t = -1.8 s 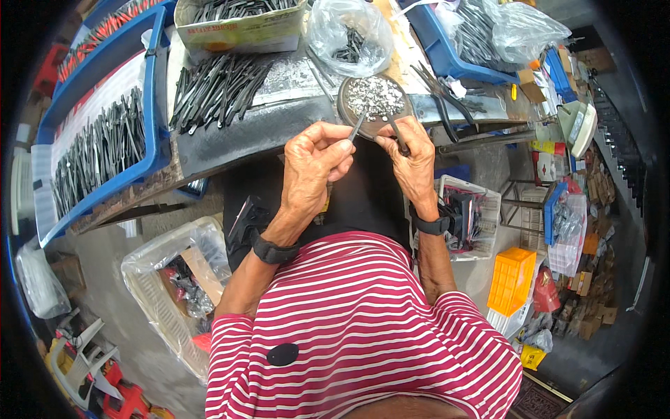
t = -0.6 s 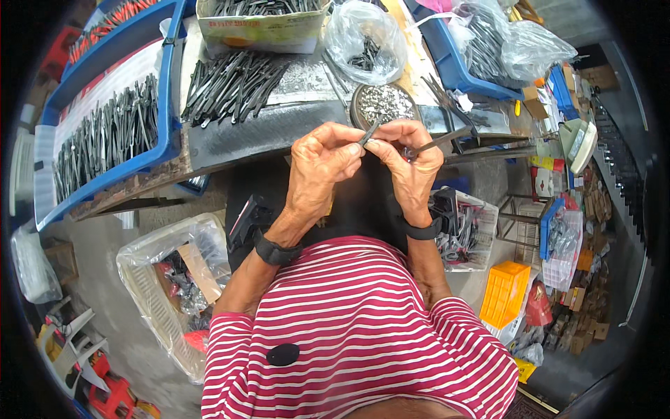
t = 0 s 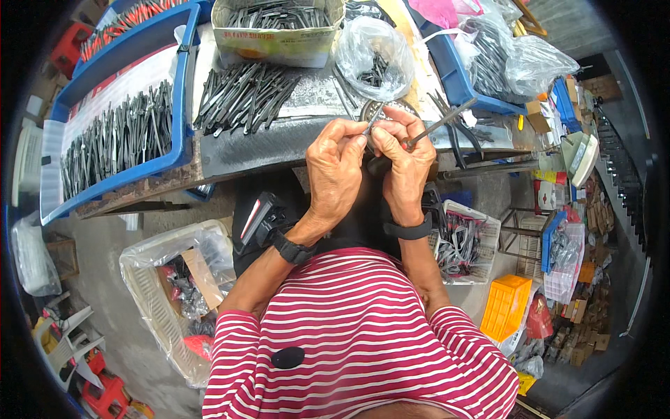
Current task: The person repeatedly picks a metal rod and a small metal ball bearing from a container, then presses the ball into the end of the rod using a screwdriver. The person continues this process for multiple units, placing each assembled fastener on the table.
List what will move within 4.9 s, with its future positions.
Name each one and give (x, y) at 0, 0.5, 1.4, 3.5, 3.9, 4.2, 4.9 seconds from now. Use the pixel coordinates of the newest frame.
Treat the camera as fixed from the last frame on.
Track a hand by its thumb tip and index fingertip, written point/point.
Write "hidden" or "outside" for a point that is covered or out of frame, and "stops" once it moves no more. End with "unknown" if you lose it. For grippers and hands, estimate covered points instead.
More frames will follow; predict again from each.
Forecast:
black-handled screwdriver: (422, 135) (413, 127) (393, 129) (368, 57) (407, 52) (431, 80) (406, 115)
thin dark metal rod: (371, 124) (363, 121) (359, 138) hidden hidden hidden hidden
left hand: (363, 139)/(367, 132) (353, 132)/(361, 125) (355, 140)/(361, 133) (342, 102)/(348, 102) (335, 100)/(348, 92) (330, 94)/(338, 89) (359, 155)/(361, 145)
right hand: (377, 128)/(387, 111) (387, 109)/(380, 105) (369, 125)/(366, 133) (373, 78)/(378, 76) (391, 69)/(394, 75) (405, 95)/(404, 103) (401, 135)/(402, 132)

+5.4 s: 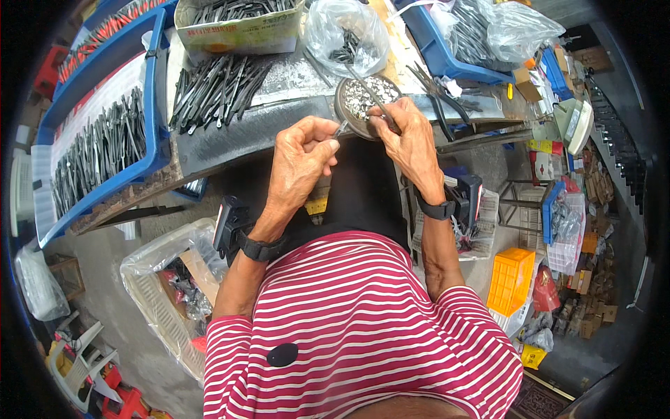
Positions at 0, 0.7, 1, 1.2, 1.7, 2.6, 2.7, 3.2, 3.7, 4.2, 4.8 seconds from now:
black-handled screwdriver: (378, 103) (378, 119) (374, 122) (369, 125) (362, 132) (367, 132) (367, 136) (376, 136) (402, 133) (366, 124) (359, 136)
thin dark metal rod: (338, 131) (338, 138) (338, 138) (339, 137) (340, 139) (349, 135) (349, 136) (351, 132) (346, 126) (326, 127) (322, 133)
left hand: (337, 143)/(339, 132) (334, 150)/(339, 140) (334, 151)/(339, 141) (333, 153)/(338, 141) (337, 152)/(339, 141) (348, 146)/(350, 138) (350, 146)/(351, 139) (353, 140)/(353, 132) (345, 136)/(348, 124) (328, 134)/(329, 121) (324, 138)/(324, 125)
right hand: (376, 121)/(379, 113) (370, 139)/(374, 121) (369, 138)/(373, 121) (368, 139)/(370, 121) (370, 141)/(369, 127) (371, 140)/(371, 131) (371, 139)/(372, 132) (371, 136)/(374, 129) (382, 132)/(386, 130) (361, 133)/(369, 118) (371, 142)/(367, 121)

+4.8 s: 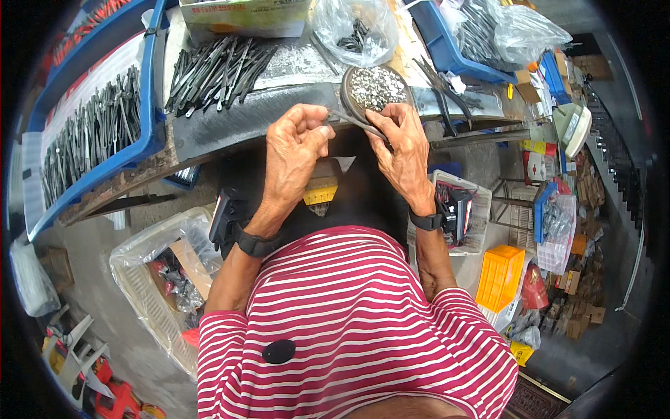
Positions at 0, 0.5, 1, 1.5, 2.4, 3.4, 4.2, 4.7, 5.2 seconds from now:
black-handled screwdriver: (363, 126) (376, 119) (391, 115) (431, 99) (423, 104) (419, 100) (426, 100) (420, 103) (375, 98)
thin dark metal rod: (327, 120) (289, 98) (325, 116) (357, 110) (365, 107) (363, 114) (364, 108) (358, 111) (357, 117)
left hand: (329, 126)/(329, 112) (290, 109)/(289, 94) (326, 122)/(325, 109) (358, 123)/(359, 109) (361, 113)/(363, 105) (362, 120)/(361, 114) (359, 117)/(361, 112) (353, 118)/(357, 112) (357, 124)/(355, 117)
right hand: (375, 133)/(372, 111) (376, 128)/(378, 119) (383, 122)/(388, 116) (382, 107)/(378, 98) (379, 111)/(377, 89) (376, 112)/(375, 91) (384, 116)/(385, 87) (403, 114)/(402, 104) (388, 110)/(395, 109)

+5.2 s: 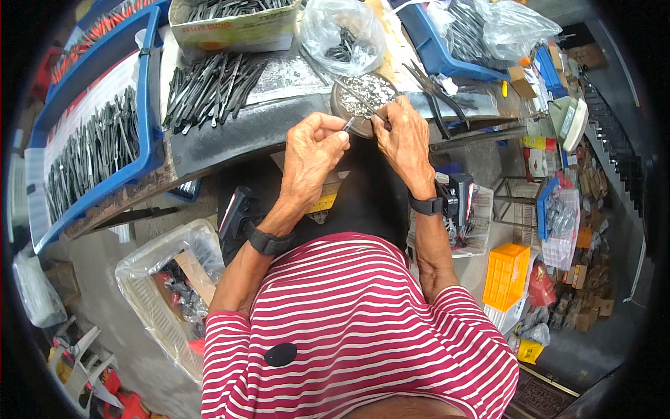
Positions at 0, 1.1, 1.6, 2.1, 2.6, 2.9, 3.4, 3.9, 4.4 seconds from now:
black-handled screwdriver: (366, 106) (410, 111) (404, 113) (403, 112) (399, 113) (398, 113) (407, 119) (408, 126) (396, 115)
thin dark metal rod: (348, 126) (351, 125) (353, 127) (353, 127) (352, 127) (352, 127) (355, 131) (357, 137) (348, 128)
left hand: (348, 133)/(346, 126) (347, 123)/(350, 132) (346, 126)/(349, 133) (346, 128)/(345, 135) (346, 127)/(344, 137) (345, 129)/(345, 139) (347, 134)/(346, 142) (349, 137)/(350, 147) (341, 132)/(342, 135)
right hand: (379, 117)/(386, 116) (374, 114)/(369, 105) (372, 112)/(370, 105) (372, 110)/(371, 107) (369, 112)/(369, 109) (368, 112)/(370, 110) (369, 120)/(374, 118) (372, 127)/(377, 127) (362, 113)/(366, 114)

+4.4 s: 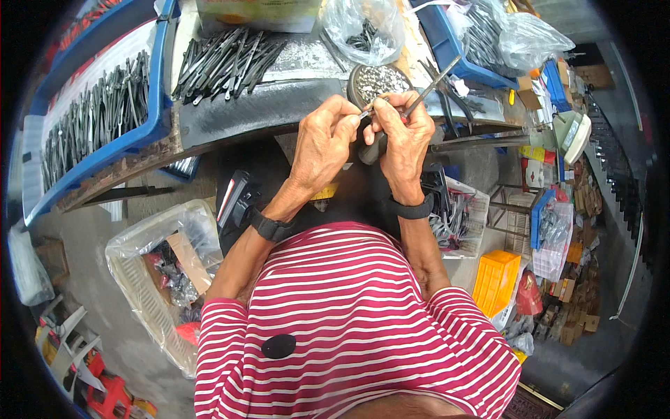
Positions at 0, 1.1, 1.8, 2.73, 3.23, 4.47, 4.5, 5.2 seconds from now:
black-handled screwdriver: (412, 107) (411, 96) (442, 82) (455, 51) (471, 68) (398, 129) (398, 129) (385, 132)
thin dark metal rod: (363, 115) (353, 97) (331, 75) (339, 88) (340, 89) (363, 116) stops
left hand: (355, 118)/(357, 122) (342, 107)/(347, 102) (327, 86)/(321, 78) (333, 93)/(330, 91) (338, 94)/(336, 90) (353, 128)/(356, 120) stops
right hand: (380, 101)/(383, 103) (375, 90)/(376, 88) (429, 78)/(419, 64) (421, 42)/(421, 29) (441, 57)/(435, 49) (404, 141)/(399, 107) (402, 141)/(398, 107) (385, 137)/(391, 110)

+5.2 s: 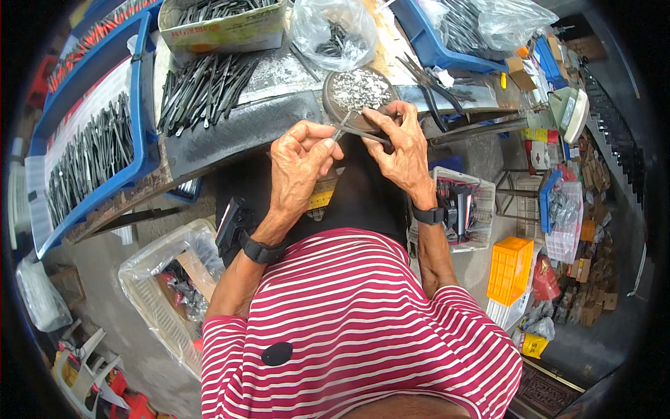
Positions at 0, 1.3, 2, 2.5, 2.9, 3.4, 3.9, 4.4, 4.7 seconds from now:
black-handled screwdriver: (368, 136) (389, 123) (412, 126) (405, 135) (418, 119) (414, 111) (415, 112) (408, 105) (389, 110)
thin dark metal rod: (341, 127) (343, 129) (344, 124) (344, 124) (349, 127) (344, 106) (341, 106) (336, 108) (332, 116)
left hand: (333, 139)/(334, 134) (335, 141)/(339, 135) (335, 136)/(338, 128) (334, 137)/(339, 130) (336, 140)/(343, 131) (335, 118)/(340, 109) (332, 114)/(337, 106) (324, 119)/(330, 111) (325, 120)/(331, 116)
right hand: (370, 141)/(372, 113) (374, 131)/(378, 122) (350, 133)/(353, 126) (347, 132)/(356, 122) (353, 132)/(365, 117) (349, 112)/(361, 86) (355, 103)/(360, 91) (350, 107)/(349, 95) (338, 116)/(340, 119)

